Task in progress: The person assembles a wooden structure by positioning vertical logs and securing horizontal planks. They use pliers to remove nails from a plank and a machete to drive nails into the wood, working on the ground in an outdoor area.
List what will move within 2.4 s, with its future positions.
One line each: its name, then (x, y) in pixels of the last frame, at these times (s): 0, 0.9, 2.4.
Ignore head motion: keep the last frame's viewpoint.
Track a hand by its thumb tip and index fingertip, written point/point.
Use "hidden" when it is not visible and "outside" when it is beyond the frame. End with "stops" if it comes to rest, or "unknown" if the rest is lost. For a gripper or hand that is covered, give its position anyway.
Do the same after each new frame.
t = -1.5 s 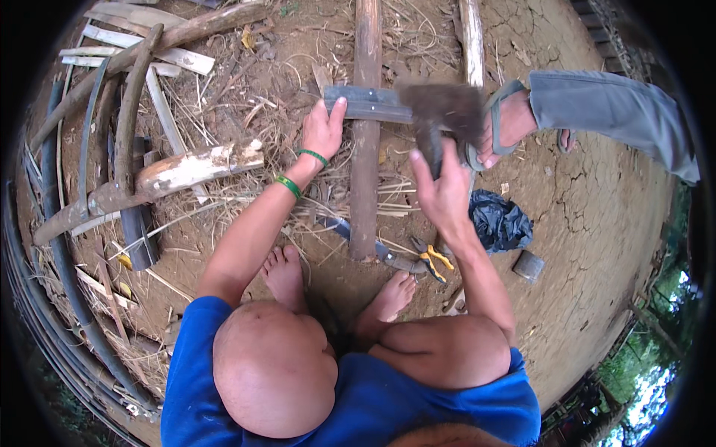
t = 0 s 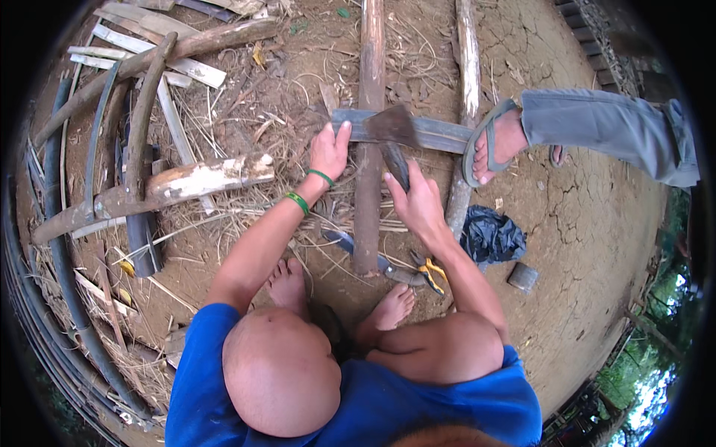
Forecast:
axe with dark handle: (394, 145) (419, 205) (403, 218)
left hand: (349, 117)/(340, 129) (344, 119)/(332, 126) (366, 223)/(338, 171)
right hand: (394, 175)/(407, 165) (415, 224)/(429, 211) (436, 214)/(465, 195)

